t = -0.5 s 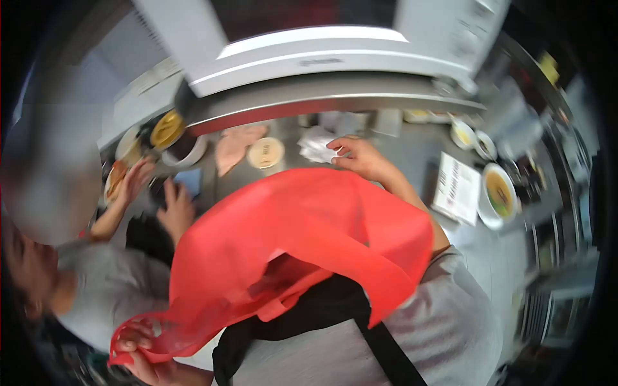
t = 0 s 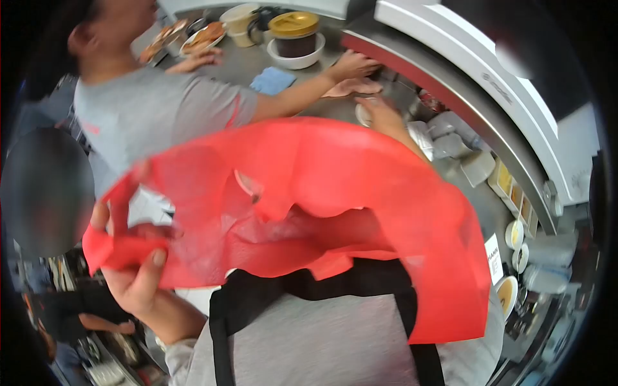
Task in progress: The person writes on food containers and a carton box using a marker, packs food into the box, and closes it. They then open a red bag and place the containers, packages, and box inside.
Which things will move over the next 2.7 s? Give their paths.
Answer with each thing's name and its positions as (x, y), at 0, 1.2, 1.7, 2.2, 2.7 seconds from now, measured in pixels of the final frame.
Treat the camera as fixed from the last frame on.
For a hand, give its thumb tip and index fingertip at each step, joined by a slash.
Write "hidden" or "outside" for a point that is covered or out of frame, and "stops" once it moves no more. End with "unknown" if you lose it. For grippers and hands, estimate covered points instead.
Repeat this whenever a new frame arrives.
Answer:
red fabric bag: (299, 207) (182, 202) (228, 217) (314, 192) (320, 191)
white printed carton box with attached sauce packet: (249, 185) (209, 186) (263, 188) (314, 180) (318, 196)
left hand: (156, 250)/(93, 184) (139, 268)/(78, 165) (142, 271)/(132, 199) (274, 214)/(268, 171) (278, 183)/(281, 174)
right hand: (366, 128)/(359, 97) (365, 207)/(353, 177) (340, 214)/(343, 155) (361, 181)/(374, 174) (351, 179)/(355, 175)

